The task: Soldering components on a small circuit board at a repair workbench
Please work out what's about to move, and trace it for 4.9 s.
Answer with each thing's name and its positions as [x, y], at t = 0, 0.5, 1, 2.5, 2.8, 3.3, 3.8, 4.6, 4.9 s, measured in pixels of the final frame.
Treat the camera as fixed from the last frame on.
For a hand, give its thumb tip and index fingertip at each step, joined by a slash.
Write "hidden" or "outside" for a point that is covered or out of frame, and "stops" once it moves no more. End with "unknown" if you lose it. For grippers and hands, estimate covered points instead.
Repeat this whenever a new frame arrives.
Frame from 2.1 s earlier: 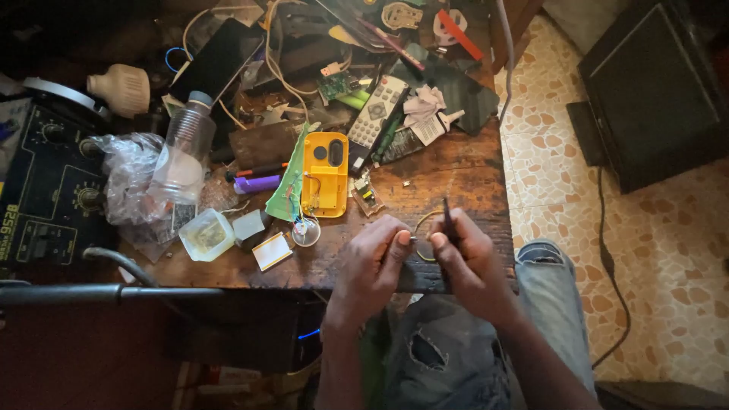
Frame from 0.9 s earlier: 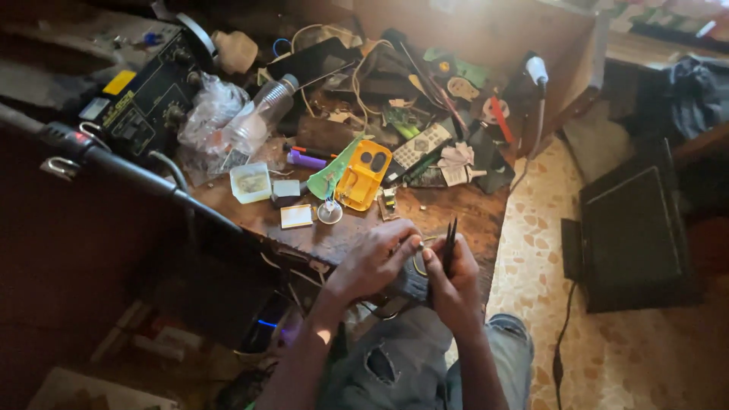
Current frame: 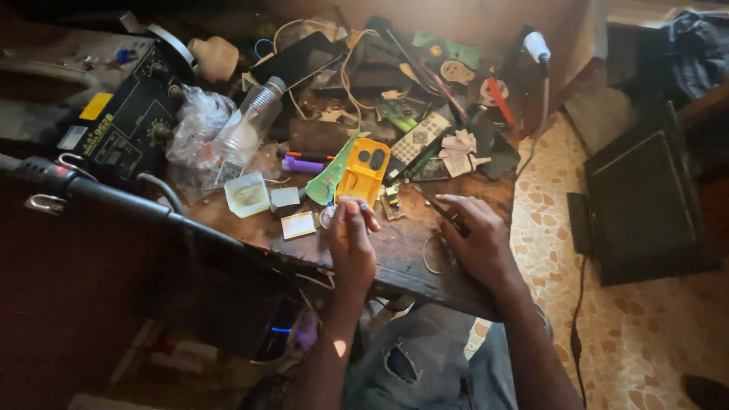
black metal tweezers: [442, 212] [418, 208] stops
tiny metal component: [363, 206] [414, 221] stops
left hand: [349, 204]/[370, 216] [413, 215]/[415, 233] [356, 203]/[347, 180] [357, 200]/[348, 184] [356, 203]/[352, 182] [355, 202]/[353, 182] [354, 203]/[353, 183] [354, 202]/[350, 186] [367, 200]/[366, 196]
right hand: [441, 221]/[437, 197] [417, 237]/[414, 219] [419, 227]/[421, 219] stops

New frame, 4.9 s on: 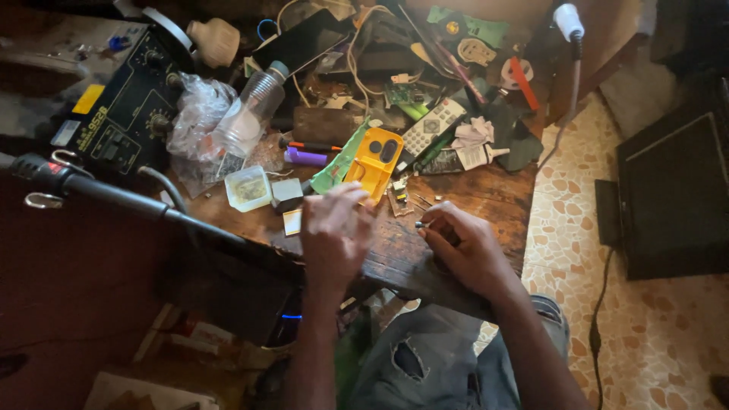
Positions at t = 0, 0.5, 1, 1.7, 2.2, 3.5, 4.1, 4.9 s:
tiny metal component: [419, 225] [423, 225] hidden hidden [436, 217] hidden hidden hidden
left hand: [368, 204]/[367, 199] [419, 222]/[422, 220] [415, 222]/[412, 231] [412, 221]/[405, 238] [386, 208]/[376, 204] [389, 197]/[389, 167] [359, 378]/[378, 286] [396, 216]/[387, 187]
right hand: [422, 235]/[422, 221] [420, 229]/[421, 219] [421, 231]/[421, 230] [414, 241]/[416, 230] [438, 227]/[437, 221] [473, 272]/[469, 264] stops

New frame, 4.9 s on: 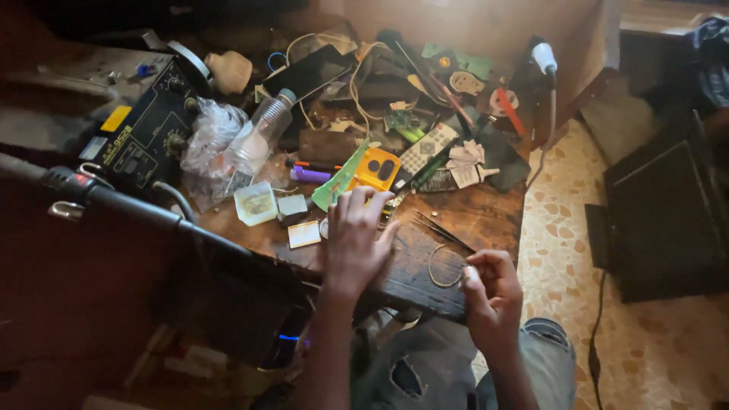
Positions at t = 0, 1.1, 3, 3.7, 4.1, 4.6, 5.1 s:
small charger board with yellow transformer: [388, 210] [404, 208] [399, 220] [385, 219] stops
green circuit board with USB ports: [400, 120] [400, 120] [400, 120] [400, 120] [400, 120] [400, 116] [407, 245]
left hand: [397, 225]/[390, 197] [384, 205]/[390, 204] [386, 209]/[399, 201] [366, 196]/[372, 189] [365, 199]/[372, 192] [365, 199]/[372, 195] [347, 193]/[379, 197]
right hand: [470, 271]/[470, 265] [461, 265]/[456, 261] unknown

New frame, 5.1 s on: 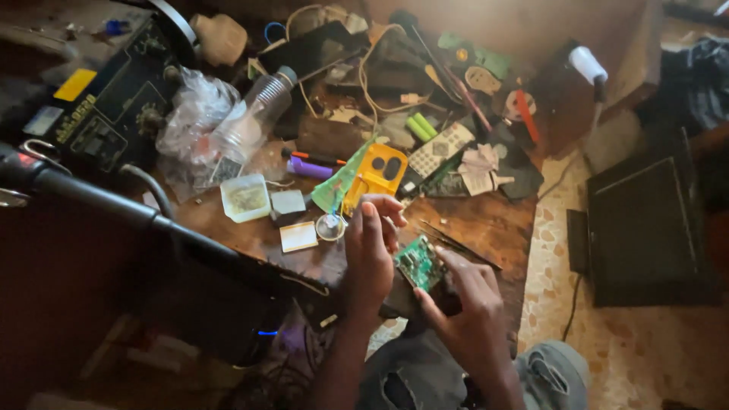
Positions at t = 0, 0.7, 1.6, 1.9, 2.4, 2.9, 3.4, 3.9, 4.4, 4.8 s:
thin yellow wire loop: [459, 282] [459, 282] [484, 255] [493, 246] hidden hidden hidden hidden hidden [469, 216]
green circuit board with USB ports: [420, 264] [427, 269] [427, 269] [427, 269] [427, 269] [427, 269] [430, 277] [424, 272] [418, 262] [422, 258]
white-handled soldering iron: [588, 65] [588, 65] [588, 65] [588, 65] [588, 65] [646, 73] [624, 268] [561, 281] [527, 296] [537, 300]
left hand: [365, 209]/[398, 213] [394, 210]/[405, 219] [396, 215]/[407, 222] [429, 234]/[428, 237] [409, 244]/[411, 254] [411, 249]/[412, 256] [470, 303]/[440, 252] [435, 307]/[436, 249] [444, 288]/[411, 222] [447, 288]/[413, 233]
right hand: [418, 294]/[436, 251] [458, 305]/[461, 306] [489, 261]/[489, 254] [497, 255]/[506, 230] [554, 98]/[638, 59] [663, 80]/[645, 67] [678, 331]/[667, 263] [556, 327]/[575, 280] [517, 292]/[519, 271] [537, 292]/[525, 292]

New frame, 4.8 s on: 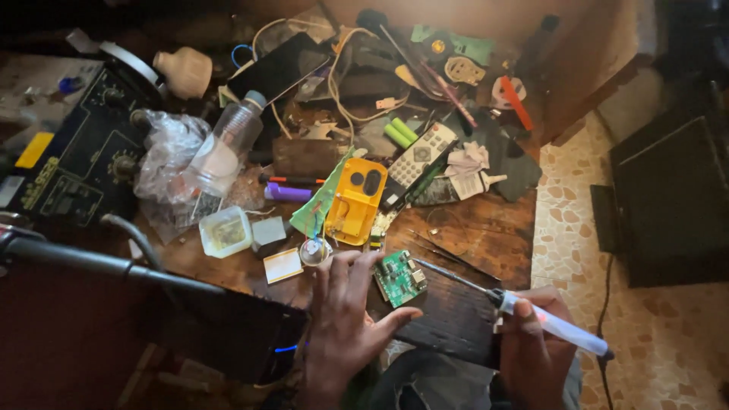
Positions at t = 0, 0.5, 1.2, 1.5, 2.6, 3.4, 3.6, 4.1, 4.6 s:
white-handled soldering iron: [530, 312] [522, 316] [520, 314] [515, 314] stops
left hand: [421, 313]/[384, 255] [406, 312]/[387, 260] [398, 313]/[389, 250] stops
right hand: [524, 308]/[515, 305] [515, 309]/[506, 309] [508, 300]/[502, 303] [501, 301]/[498, 306] stops

